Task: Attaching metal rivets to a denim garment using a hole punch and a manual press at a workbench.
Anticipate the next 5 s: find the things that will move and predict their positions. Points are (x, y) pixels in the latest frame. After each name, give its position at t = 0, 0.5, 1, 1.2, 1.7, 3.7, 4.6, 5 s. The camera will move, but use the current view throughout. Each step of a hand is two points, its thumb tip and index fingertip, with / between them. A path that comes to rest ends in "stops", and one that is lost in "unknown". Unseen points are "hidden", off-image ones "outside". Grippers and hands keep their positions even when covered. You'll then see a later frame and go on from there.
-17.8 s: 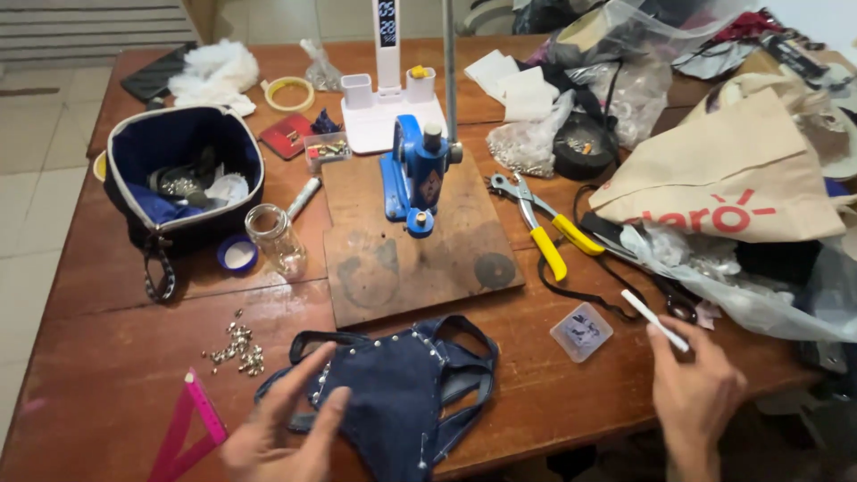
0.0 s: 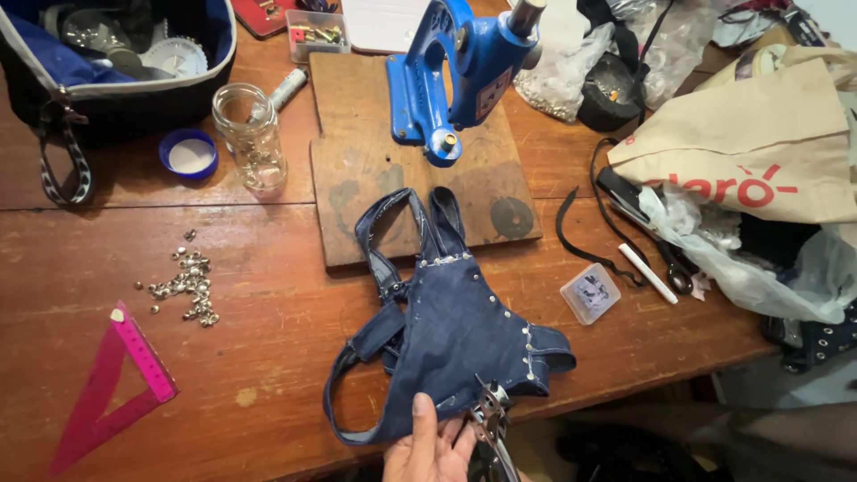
dark blue denim garment: (449, 341) (450, 336) (476, 354) (484, 346) (633, 481) hidden (388, 366) (391, 355)
yellow-handled hole punch pliers: hidden hidden (616, 214) (597, 198) (591, 213) stops
left hand: (421, 405)/(449, 393) (413, 395)/(441, 373) (507, 450)/(482, 341) (506, 407)/(531, 308) outside/(664, 416) unknown

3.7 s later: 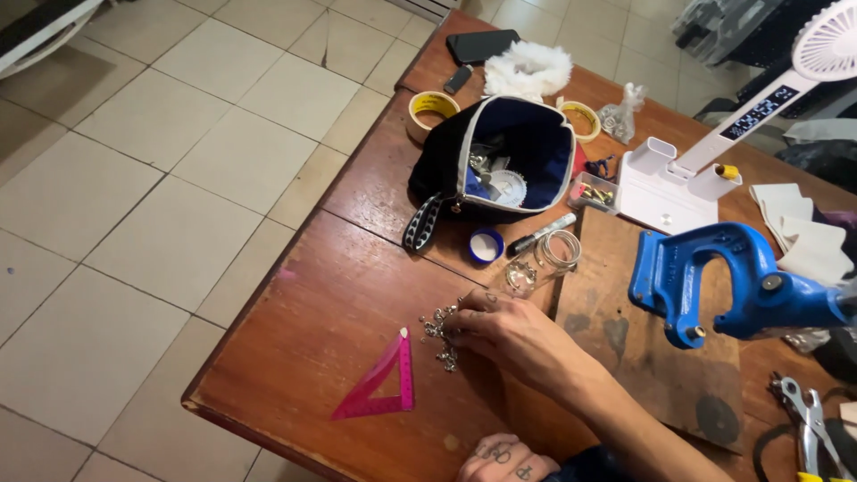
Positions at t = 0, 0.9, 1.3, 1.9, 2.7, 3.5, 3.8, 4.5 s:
dark blue denim garment: hidden outside (600, 479) outside outside outside outside outside
right hand: (466, 342)/(449, 323) (485, 401)/(467, 342) (557, 349)/(552, 325) (538, 355)/(542, 345) (559, 379)/(556, 367) (522, 377)/(528, 356) (541, 403)/(541, 376) (577, 444)/(572, 429)

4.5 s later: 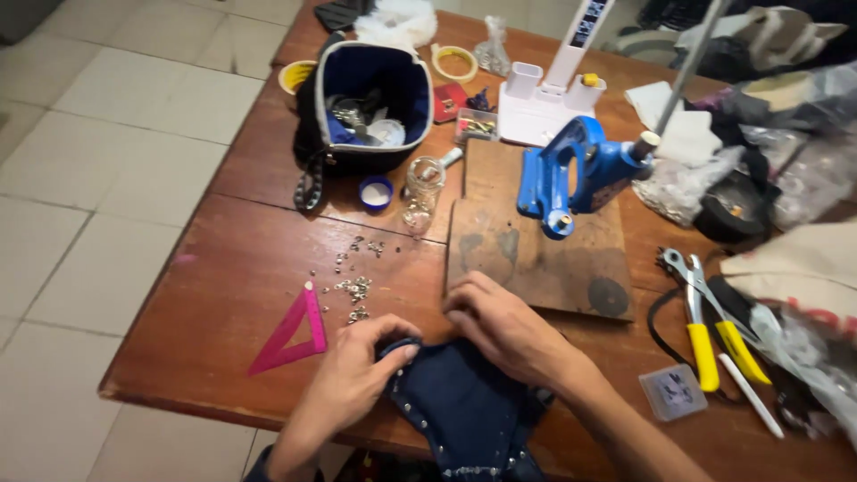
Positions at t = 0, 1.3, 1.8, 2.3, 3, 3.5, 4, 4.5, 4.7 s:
dark blue denim garment: (466, 408) (469, 409) (465, 408) (471, 406) (460, 374) (448, 374) (439, 384) (434, 394) (441, 401)
left hand: (415, 352)/(415, 333) (437, 351)/(429, 342) (439, 350)/(431, 345) (437, 352)/(426, 345) (408, 358)/(403, 352) (405, 362)/(397, 352) (406, 371)/(396, 359) (405, 377)/(393, 365) (407, 377)/(399, 359)
right hand: (452, 328)/(446, 316) (444, 336)/(446, 332) (452, 354)/(445, 340) (447, 352)/(446, 347) (417, 266)/(414, 250) (377, 243)/(371, 228) (320, 291)/(315, 287) (314, 311)/(309, 309) (319, 313)/(315, 305)

